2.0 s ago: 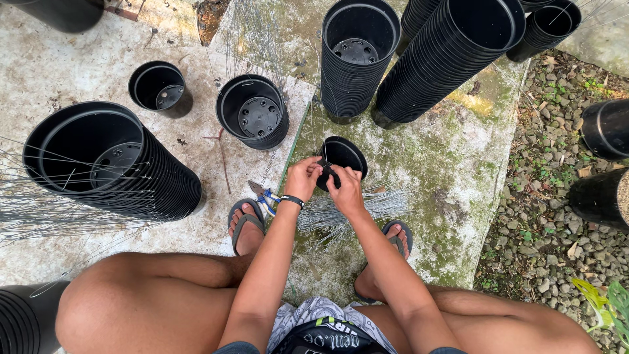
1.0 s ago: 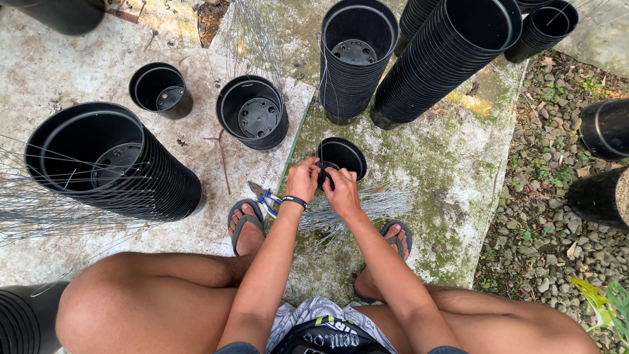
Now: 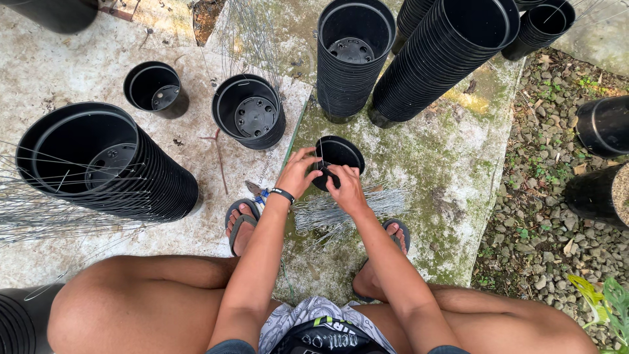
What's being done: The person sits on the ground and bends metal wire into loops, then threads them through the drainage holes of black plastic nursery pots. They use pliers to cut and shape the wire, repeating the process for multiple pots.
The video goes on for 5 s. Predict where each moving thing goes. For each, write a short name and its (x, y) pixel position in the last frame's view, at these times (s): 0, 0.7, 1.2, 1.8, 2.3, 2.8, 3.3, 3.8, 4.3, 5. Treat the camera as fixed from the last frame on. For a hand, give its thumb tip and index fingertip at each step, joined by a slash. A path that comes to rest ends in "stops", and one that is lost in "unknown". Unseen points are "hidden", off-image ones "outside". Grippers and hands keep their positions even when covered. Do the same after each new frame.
small black plastic pot: (338, 161) (332, 164) (329, 166) (328, 167) (329, 167) (332, 163) (322, 173) stops
thin metal wire hanger: (321, 133) (322, 129) hidden hidden hidden (327, 140) (335, 112) (332, 113) (327, 114) (323, 116)
left hand: (322, 173)/(322, 156) (324, 192)/(326, 181) (320, 195)/(320, 188) (317, 193)/(318, 190) (319, 192)/(320, 186) (323, 185)/(321, 178) (332, 177)/(329, 165) (333, 180)/(331, 174) stops
right hand: (326, 176)/(327, 165) (326, 190)/(329, 185) (322, 196)/(323, 192) (322, 197)/(323, 194) (323, 198)/(324, 194) (329, 189)/(327, 184) (328, 171)/(329, 168) (326, 167)/(327, 167) stops

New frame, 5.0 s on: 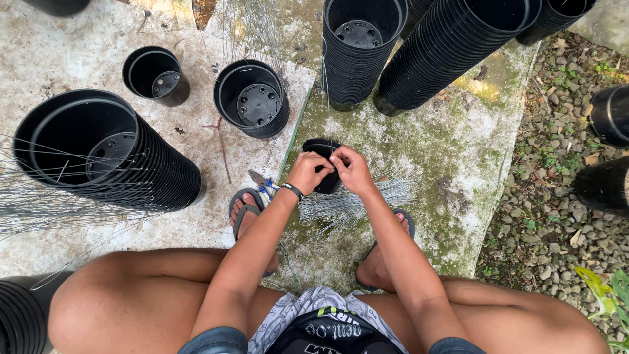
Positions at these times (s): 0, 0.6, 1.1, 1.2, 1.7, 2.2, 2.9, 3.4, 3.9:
small black plastic pot: (323, 165) (325, 167) (368, 165) (381, 161) (399, 171) (400, 122) (424, 78) (440, 71) (424, 139)
thin metal wire hanger: (328, 103) (337, 98) (341, 64) (330, 60) (334, 62) (355, 35) (326, 54) (371, 38) outside
left hand: (333, 169)/(333, 167) (336, 173)/(334, 164) (371, 160)/(372, 152) (380, 153)/(381, 145) (397, 165)/(401, 159) (385, 129)/(383, 124) (379, 115)/(364, 93) (378, 101)/(361, 68) (362, 100)/(376, 95)
right hand: (329, 155)/(331, 157) (332, 155)/(330, 155) (392, 154)/(381, 148) (403, 161)/(396, 147) (418, 172)/(412, 165) (398, 145)/(398, 137) (400, 142)/(399, 138) (416, 130)/(415, 124) (496, 121)/(489, 115)

